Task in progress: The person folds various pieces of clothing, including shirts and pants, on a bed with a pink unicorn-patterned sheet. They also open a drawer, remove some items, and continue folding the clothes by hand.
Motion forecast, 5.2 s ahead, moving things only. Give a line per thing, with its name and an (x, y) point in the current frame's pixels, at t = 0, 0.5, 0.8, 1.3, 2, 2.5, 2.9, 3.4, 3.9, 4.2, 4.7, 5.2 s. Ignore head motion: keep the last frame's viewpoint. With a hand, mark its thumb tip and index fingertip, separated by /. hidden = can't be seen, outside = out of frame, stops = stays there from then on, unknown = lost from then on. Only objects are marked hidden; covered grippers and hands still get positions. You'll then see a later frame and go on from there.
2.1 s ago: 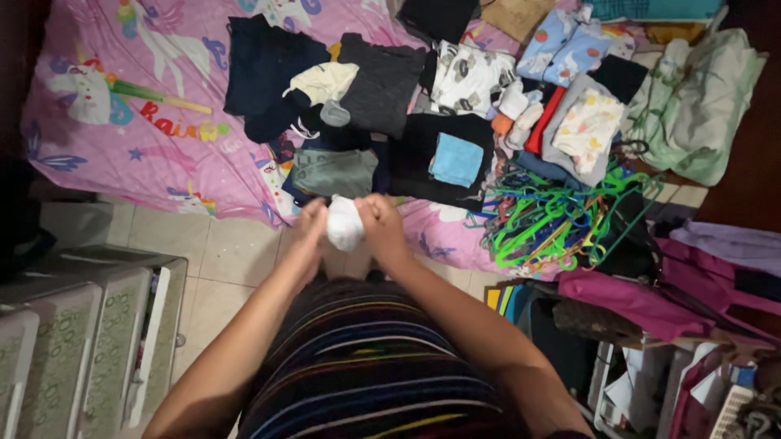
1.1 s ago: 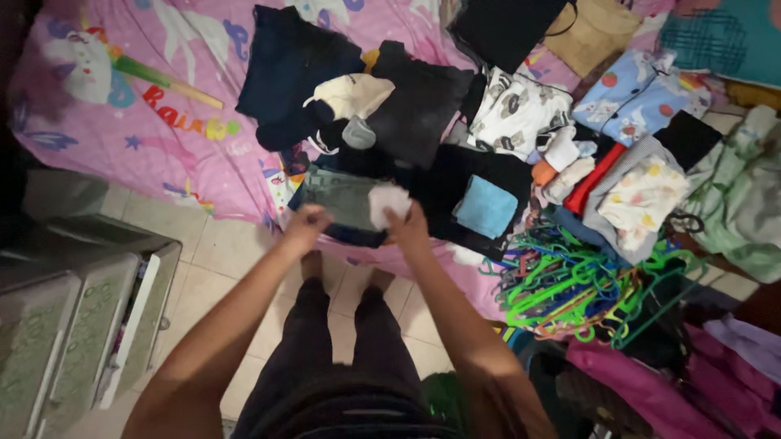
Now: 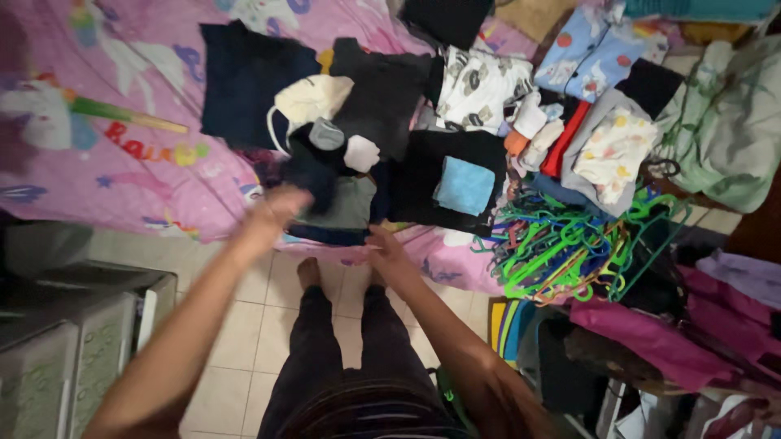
navy socks: (310, 180) (311, 237) (303, 154) (255, 176) (368, 179) (377, 208) (361, 216) (327, 222) (301, 191) (323, 179) (293, 204) (256, 93)
left hand: (295, 209)/(304, 199) (314, 240)/(312, 220) (317, 177)/(311, 147) (280, 135)/(289, 126) (308, 156)/(301, 130) (333, 173)/(346, 171) (325, 178)/(334, 160) (312, 178)/(320, 155) (306, 141)/(310, 121) (338, 155)/(340, 132) (274, 148)/(319, 135) (190, 90)/(195, 54)
right hand: (369, 251)/(372, 231) (329, 226)/(329, 214) (326, 188)/(323, 141) (303, 180)/(301, 143) (344, 147)/(344, 122) (354, 178)/(361, 150) (357, 183)/(359, 157) (344, 193)/(336, 177) (328, 158)/(328, 144) (341, 120)/(329, 102) (305, 104)/(292, 117) outside/(323, 4)

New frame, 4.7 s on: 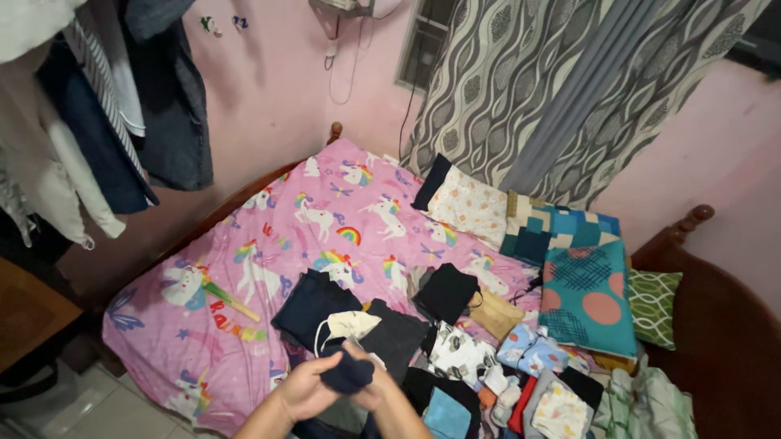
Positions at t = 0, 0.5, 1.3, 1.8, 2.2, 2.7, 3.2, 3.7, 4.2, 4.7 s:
navy socks: (348, 373) (351, 319) (344, 317) (372, 329) (364, 329) (350, 333) (354, 341) (349, 351) (353, 365) (334, 381)
left hand: (335, 354)/(358, 356) (307, 316)/(309, 307) (329, 309)/(327, 290) (342, 323)/(345, 323) (321, 304)/(323, 302) (307, 303)/(314, 305) (349, 350)/(354, 344) (340, 371)/(349, 361) (337, 377)/(346, 365) (326, 379)/(332, 356)
right hand: (350, 344)/(338, 350) (403, 302)/(380, 300) (366, 310)/(363, 312) (390, 304)/(378, 301) (386, 309)/(374, 303) (376, 315)/(366, 316) (369, 340)/(386, 308) (343, 379)/(352, 363) (349, 381)/(354, 367) (354, 380)/(344, 374)

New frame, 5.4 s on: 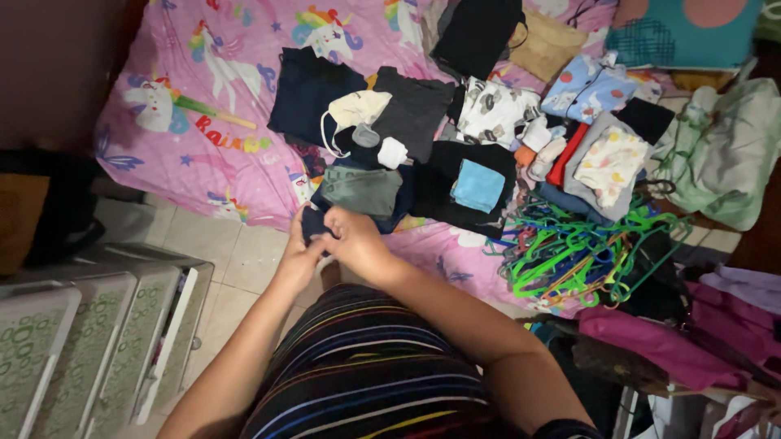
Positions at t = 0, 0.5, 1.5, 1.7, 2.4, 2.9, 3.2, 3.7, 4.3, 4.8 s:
navy socks: (315, 224) (324, 230) (349, 218) (379, 171) stops
blue, pink and gray socks: (312, 160) (312, 160) (312, 160) (312, 160) (329, 220) (362, 251) (367, 266) (366, 234) (362, 231) (328, 216)
left hand: (321, 238)/(308, 208) (301, 231)/(317, 222) (341, 259)/(341, 259) (316, 251)/(318, 252) (316, 239)/(306, 227) (340, 279)/(344, 270) (336, 251)/(345, 243) (331, 221)/(336, 209) (291, 189)/(354, 191) (294, 205)/(294, 182)
right hand: (319, 238)/(330, 227) (338, 234)/(328, 234) (373, 259)/(385, 246) (394, 265)/(410, 248) (389, 319)/(390, 306) (364, 257)/(360, 262) (363, 266)/(364, 261) (364, 232)/(360, 217) (371, 187)/(350, 193) (380, 212)/(379, 196)

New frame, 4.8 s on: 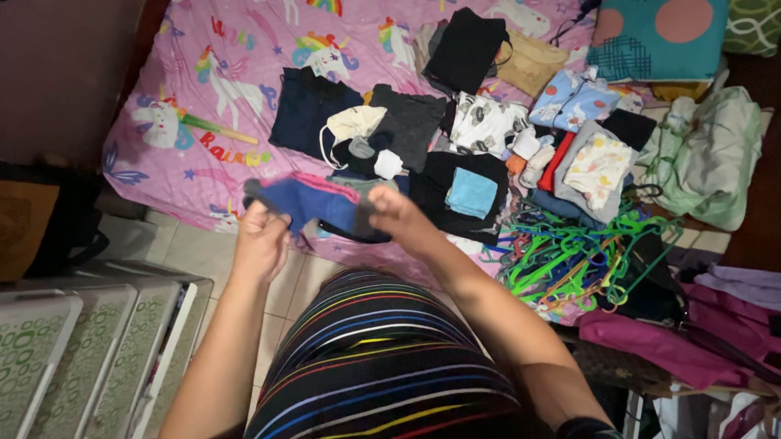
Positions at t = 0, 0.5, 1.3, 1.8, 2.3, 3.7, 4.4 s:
blue, pink and gray socks: (311, 204) (309, 227) (337, 234) (349, 243) (347, 238) (308, 224) (323, 238)
left hand: (290, 215)/(289, 193) (321, 229)/(313, 248) (289, 209)/(310, 201) (325, 240)/(322, 204) (313, 214)/(331, 204) (323, 227)/(334, 219) (327, 243)/(336, 235)
right hand: (370, 217)/(368, 203) (337, 221)/(332, 217) (349, 201)/(345, 203) (353, 202)/(340, 206) (346, 201)/(339, 208) (331, 251)/(330, 224) (369, 198)/(359, 196)

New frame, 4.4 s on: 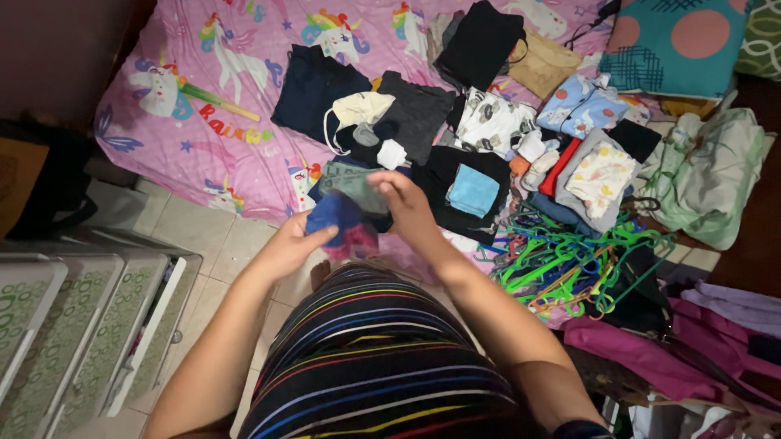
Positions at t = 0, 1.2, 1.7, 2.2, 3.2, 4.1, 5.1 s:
blue, pink and gray socks: (340, 224) (320, 218) (325, 238) (359, 213) hidden hidden hidden
plastic drawer with green pattern: (76, 329) (76, 329) (76, 329) (76, 329) (5, 379) (78, 406) outside
pale pink top and striped garment bunch: hidden hidden hidden hidden outside outside (132, 231)
left hand: (332, 231)/(341, 223) (295, 209)/(320, 208) (315, 213)/(322, 209) (299, 235)/(299, 226) (107, 305)/(66, 300) (210, 293)/(189, 296) (144, 309)/(134, 308)
right hand: (379, 190)/(368, 187) (354, 217)/(351, 212) (341, 230)/(341, 225) (364, 198)/(353, 206) (397, 190)/(390, 189) (356, 202)/(351, 203) (248, 173)/(238, 175)

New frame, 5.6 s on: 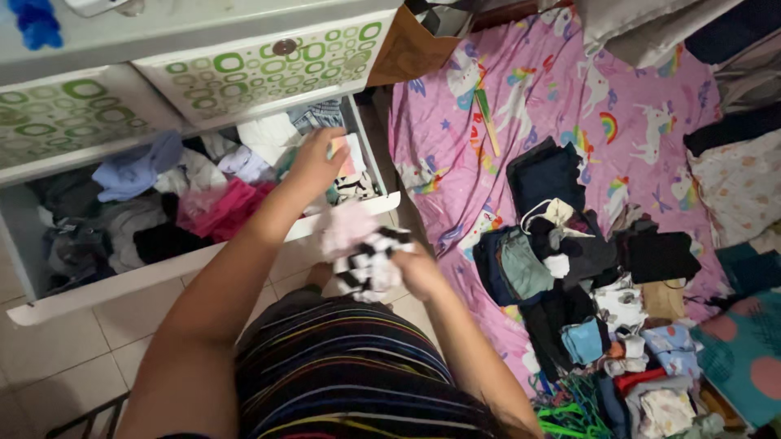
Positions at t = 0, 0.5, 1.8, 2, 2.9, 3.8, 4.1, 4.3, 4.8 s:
pale pink top and striped garment bunch: (364, 250) (535, 196) (524, 198) stops
periwinkle blue garment: (137, 167) (137, 167) (164, 178) (155, 188) (354, 226) (428, 231) (422, 241) (421, 264) (553, 217)
white garment with red print: (189, 174) (189, 174) (189, 174) (189, 174) (189, 174) (181, 121) (361, 152) (430, 216) (582, 198)
left hand: (347, 152)/(341, 134) (350, 218)/(349, 201) (167, 203)/(163, 194) (139, 207)/(137, 203) (401, 276)/(409, 262) (158, 147)/(138, 132) (331, 187)/(314, 155) (424, 277)/(430, 230) (278, 211)/(257, 170)
right hand: (389, 258)/(380, 239) (586, 204)/(593, 204) (451, 231)/(447, 224) (429, 231)/(422, 223) (416, 231)/(390, 236) (454, 240)/(443, 224) (447, 244)/(431, 230) (441, 240)/(428, 233) (588, 212)/(577, 206)

